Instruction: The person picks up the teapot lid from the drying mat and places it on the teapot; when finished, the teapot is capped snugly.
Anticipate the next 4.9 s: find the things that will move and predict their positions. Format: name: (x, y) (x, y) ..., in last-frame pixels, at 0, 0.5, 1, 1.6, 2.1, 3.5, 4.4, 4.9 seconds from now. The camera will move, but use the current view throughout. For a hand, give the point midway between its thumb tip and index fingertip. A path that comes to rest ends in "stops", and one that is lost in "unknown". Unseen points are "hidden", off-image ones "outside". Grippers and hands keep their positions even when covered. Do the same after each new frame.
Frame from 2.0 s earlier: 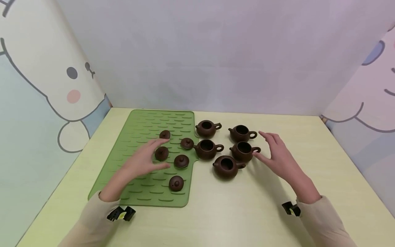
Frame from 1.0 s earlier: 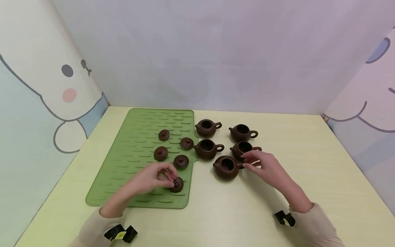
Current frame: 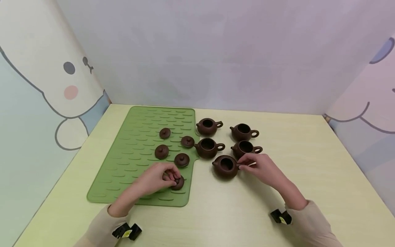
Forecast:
brown clay teapot lid: (177, 183) (183, 176) (193, 168) (211, 164) (223, 163) stops
left hand: (176, 183) (182, 177) (192, 169) (212, 163) (223, 162) (219, 156) (199, 149) (190, 151)
right hand: (240, 168) (240, 169) (239, 169) (238, 170) (240, 169) (245, 165) (254, 157) (255, 154)

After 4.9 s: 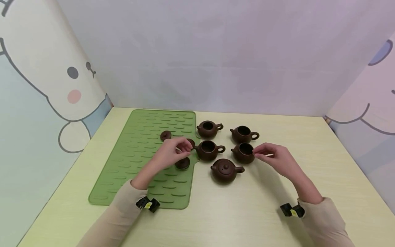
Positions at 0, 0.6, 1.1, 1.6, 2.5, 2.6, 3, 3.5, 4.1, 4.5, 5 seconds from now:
brown clay teapot lid: (183, 163) (183, 163) (183, 162) (183, 162) (189, 159) (190, 158) (198, 154) (211, 149) (231, 144) (241, 143) (247, 146)
left hand: (190, 153) (185, 158) (183, 160) (183, 162) (188, 158) (190, 157) (197, 152) (211, 147) (231, 142) (242, 140) (249, 143)
right hand: (255, 155) (259, 148) (260, 148) (258, 150) stops

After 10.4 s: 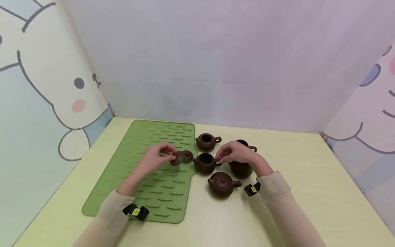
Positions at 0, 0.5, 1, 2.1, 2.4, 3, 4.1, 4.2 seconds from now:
brown clay teapot lid: (177, 158) (195, 155) (205, 158) stops
brown clay teapot lid: (186, 156) (186, 156) (186, 156) (186, 156) (186, 156) (186, 156) (200, 139) (206, 138)
left hand: (175, 157) (193, 154) (205, 155) (188, 149) (187, 152) (187, 153) (199, 137) (205, 136)
right hand: (219, 162) (219, 162) (219, 161) (235, 147) (243, 145) (251, 143) (248, 145) (247, 145)

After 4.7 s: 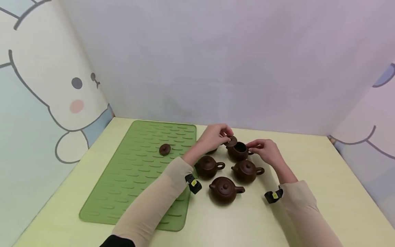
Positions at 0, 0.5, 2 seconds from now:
brown clay teapot lid: (231, 141) (239, 146) (239, 148)
left hand: (232, 138) (242, 144) (232, 140)
right hand: (250, 148) (250, 149) (247, 140)

